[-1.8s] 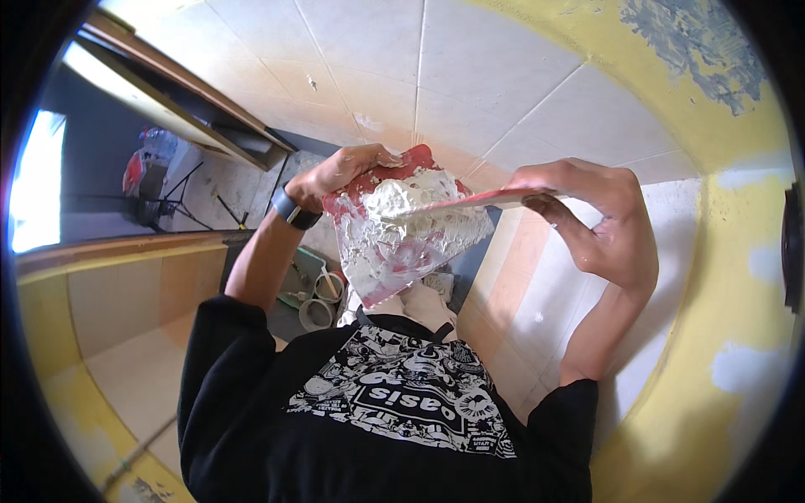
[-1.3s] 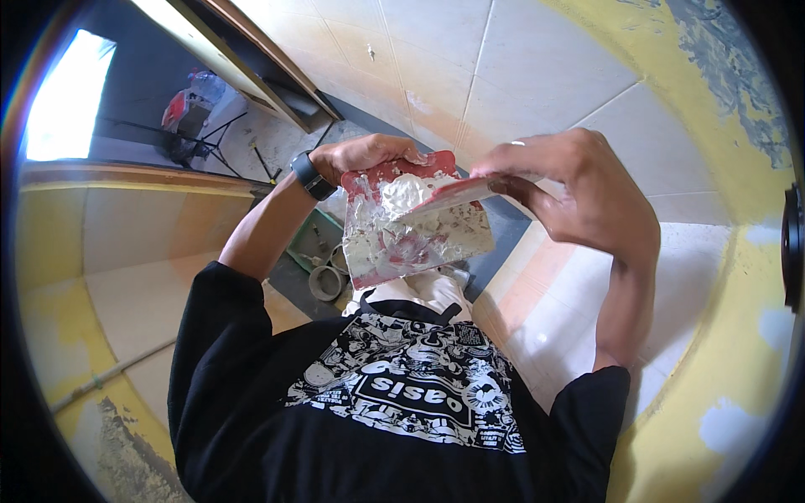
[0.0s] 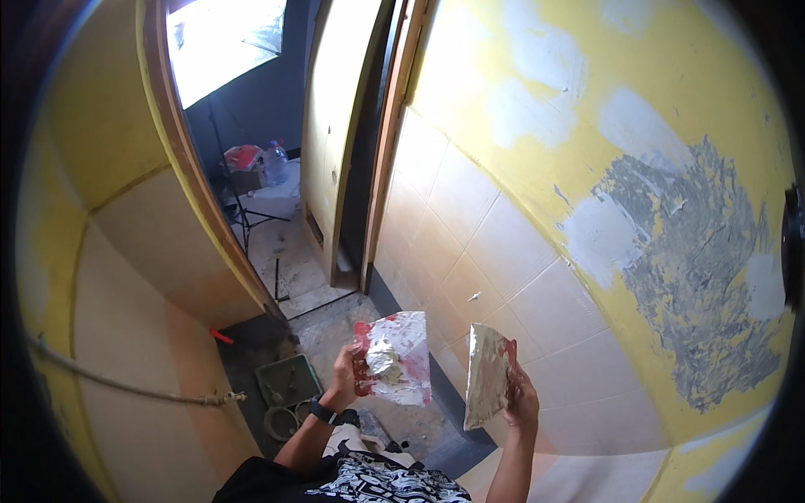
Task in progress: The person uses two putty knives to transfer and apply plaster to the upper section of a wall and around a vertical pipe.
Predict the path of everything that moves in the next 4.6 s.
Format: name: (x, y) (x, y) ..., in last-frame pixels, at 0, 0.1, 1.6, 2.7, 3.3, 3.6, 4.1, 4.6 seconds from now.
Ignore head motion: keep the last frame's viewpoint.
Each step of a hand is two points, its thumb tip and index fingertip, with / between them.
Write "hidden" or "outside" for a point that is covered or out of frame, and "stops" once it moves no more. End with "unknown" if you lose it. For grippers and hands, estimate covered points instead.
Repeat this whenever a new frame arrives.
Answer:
red putty knife with plaster mound: (394, 358) (383, 356) (366, 344) (342, 343) (354, 331) (361, 342) (365, 342) (379, 345)
red putty knife with plaster-coated edge: (488, 373) (481, 366) (467, 334) (506, 308) hidden (719, 136) (724, 126) (774, 150)
left hand: (354, 344)/(372, 350) (344, 343)/(363, 348) (324, 339)/(338, 340) (299, 351)/(316, 333) (303, 331)/(325, 318) (310, 336)/(332, 322) (312, 345)/(336, 332) (335, 336)/(346, 332)
right hand: (515, 369)/(504, 351) (507, 365)/(499, 346) (496, 344)/(487, 326) (543, 325)/(547, 291) unknown

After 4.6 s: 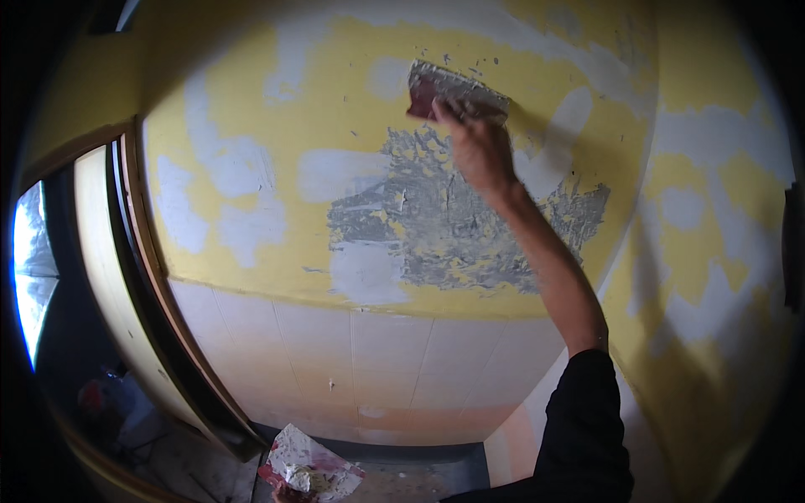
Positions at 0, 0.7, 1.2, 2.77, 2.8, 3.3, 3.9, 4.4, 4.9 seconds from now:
red putty knife with plaster-coated edge: (455, 96) (400, 164) (450, 171) (482, 112) (470, 130) (479, 87) (491, 70) (537, 72) (528, 129)
right hand: (457, 124)/(444, 107) (415, 170)/(403, 167) (465, 179)/(447, 168) (489, 139)/(473, 123) (477, 156)/(459, 141) (475, 115)/(466, 106) (487, 96)/(480, 81) (543, 94)/(544, 80) (538, 156)/(539, 140)

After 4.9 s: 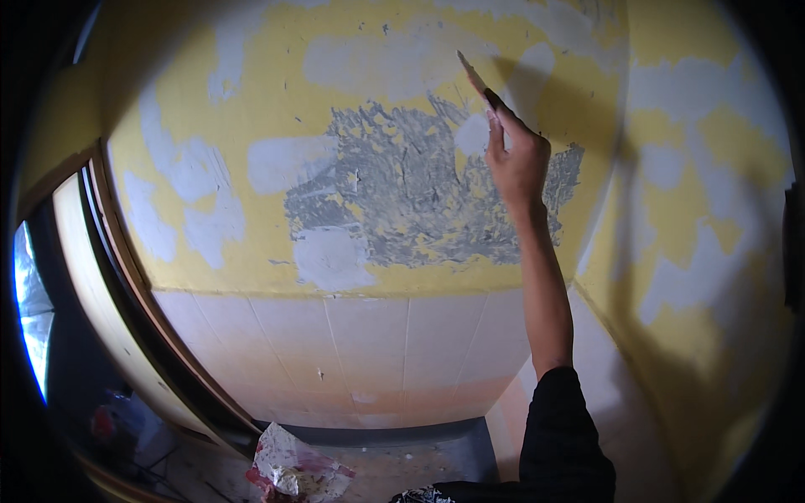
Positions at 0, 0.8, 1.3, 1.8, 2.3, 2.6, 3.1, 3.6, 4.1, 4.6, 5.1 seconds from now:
red putty knife with plaster mound: (298, 468) (307, 469) (314, 449) (324, 458) (321, 441) (304, 461) (304, 472) (296, 473) (293, 489) (297, 490) (317, 490)
red putty knife with plaster-coated edge: (482, 88) (421, 152) (359, 401) (379, 236) (355, 395) (355, 427) (311, 407) (301, 419) (301, 444) (315, 455) (319, 444)
left hand: (267, 490)/(274, 487) (274, 490)/(284, 490) (276, 471)/(290, 466) (286, 480)/(297, 472) (289, 472)/(302, 468) (281, 487)/(287, 471) (277, 493)/(281, 484) (293, 500)/(279, 489) outside/(281, 496) outside/(286, 497) outside/(346, 502)
right hand: (497, 116)/(495, 98) (427, 175)/(414, 162) (404, 400)/(381, 393) (387, 259)/(372, 248) (383, 400)/(372, 394) (390, 417)/(369, 420) (306, 384)/(298, 387) (287, 397)/(282, 406) (290, 424)/(286, 430) (298, 436)/(300, 445) (299, 427)/(306, 432)

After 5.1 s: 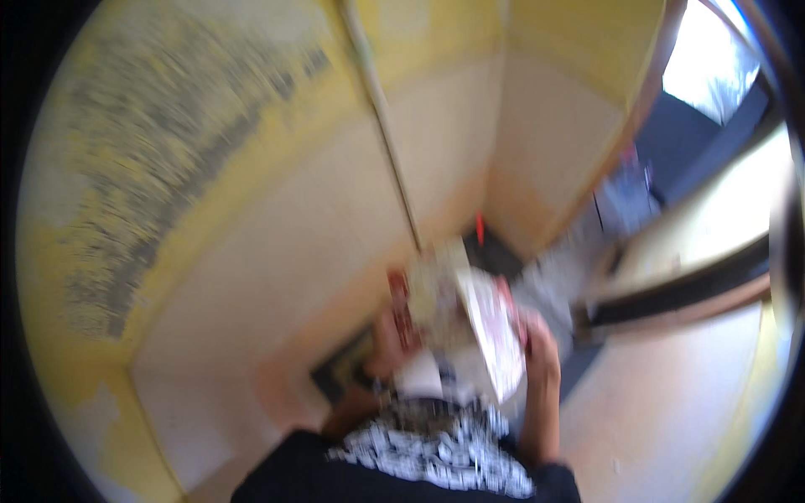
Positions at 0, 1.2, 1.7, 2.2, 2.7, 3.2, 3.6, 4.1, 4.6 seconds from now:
red putty knife with plaster mound: (430, 297) (313, 342) (292, 329) (283, 325) (290, 330) (291, 336) (297, 325) (329, 297) (355, 279)
red putty knife with plaster-coated edge: (492, 331) hidden hidden outside outside outside hidden (430, 249) (429, 309)
left hand: (391, 301)/(399, 316) (275, 357)/(287, 354) (261, 346)/(272, 353) (254, 339)/(264, 338) (261, 350)/(271, 343) (253, 344)/(267, 338) (260, 332)/(269, 323) (286, 301)/(305, 289) (324, 282)/(345, 266)

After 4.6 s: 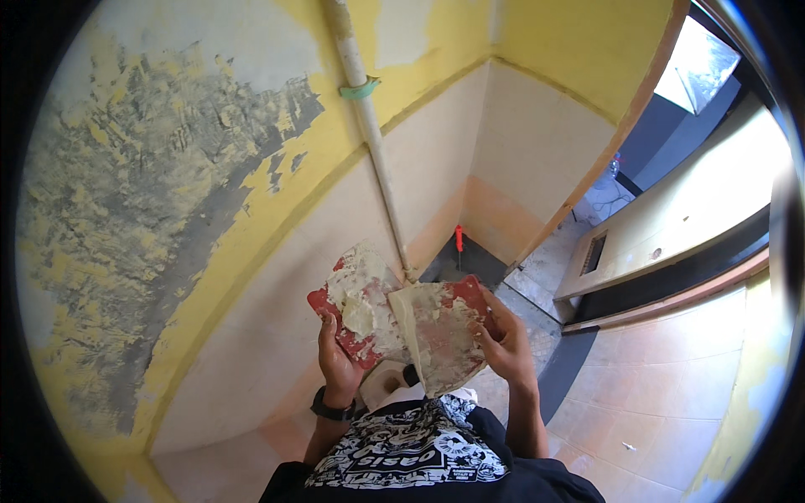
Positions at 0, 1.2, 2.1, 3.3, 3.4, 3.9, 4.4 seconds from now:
red putty knife with plaster mound: (360, 308) (409, 310) (377, 347) (322, 406) (322, 413) (320, 405) (327, 403)
red putty knife with plaster-coated edge: (441, 332) (464, 339) (467, 298) (416, 100) (421, 117) (432, 110) (428, 117)
left hand: (327, 316)/(346, 295) (380, 321)/(401, 305) (338, 364)/(348, 349) (295, 434)/(290, 411) (296, 435)/(291, 413) (292, 431)/(289, 412) (298, 428)/(297, 408)
right hand: (472, 326)/(478, 286) (486, 323)/(476, 299) (500, 292)/(482, 263) (437, 126)/(418, 113) (444, 134)/(425, 124) (454, 131)/(433, 121) (457, 137)/(435, 125)

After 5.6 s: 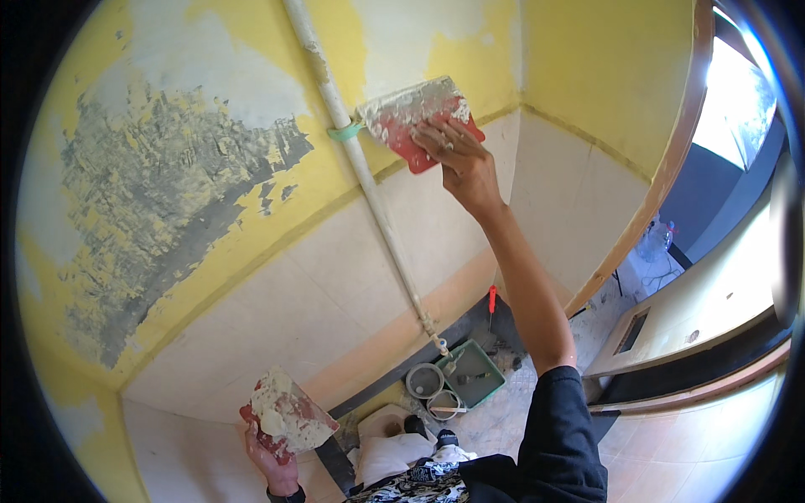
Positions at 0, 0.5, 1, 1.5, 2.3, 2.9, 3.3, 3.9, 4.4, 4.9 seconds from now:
red putty knife with plaster mound: (288, 414) (292, 413) (296, 416) (305, 418) (321, 406) (334, 415) (340, 389) (323, 402) (315, 411) (309, 414)
red putty knife with plaster-coated edge: (421, 122) (428, 148) (426, 125) (455, 224) (396, 401) (409, 387) (430, 396) (410, 116) (410, 108) (428, 115)
left hand: (251, 424)/(258, 409) (254, 423)/(262, 405) (257, 424)/(268, 409) (267, 425)/(277, 409) (285, 412)/(298, 396) (290, 399)/(306, 391) (302, 383)/(317, 380) (286, 404)/(299, 390) (279, 415)/(291, 401) (274, 420)/(287, 408)
right hand: (449, 152)/(422, 137) (456, 177)/(433, 159) (456, 154)/(433, 133) (484, 242)/(477, 224) (438, 417)/(401, 415) (422, 369)/(395, 330) (443, 384)/(425, 351) (439, 152)/(418, 122) (442, 144)/(417, 116) (464, 149)/(437, 125)

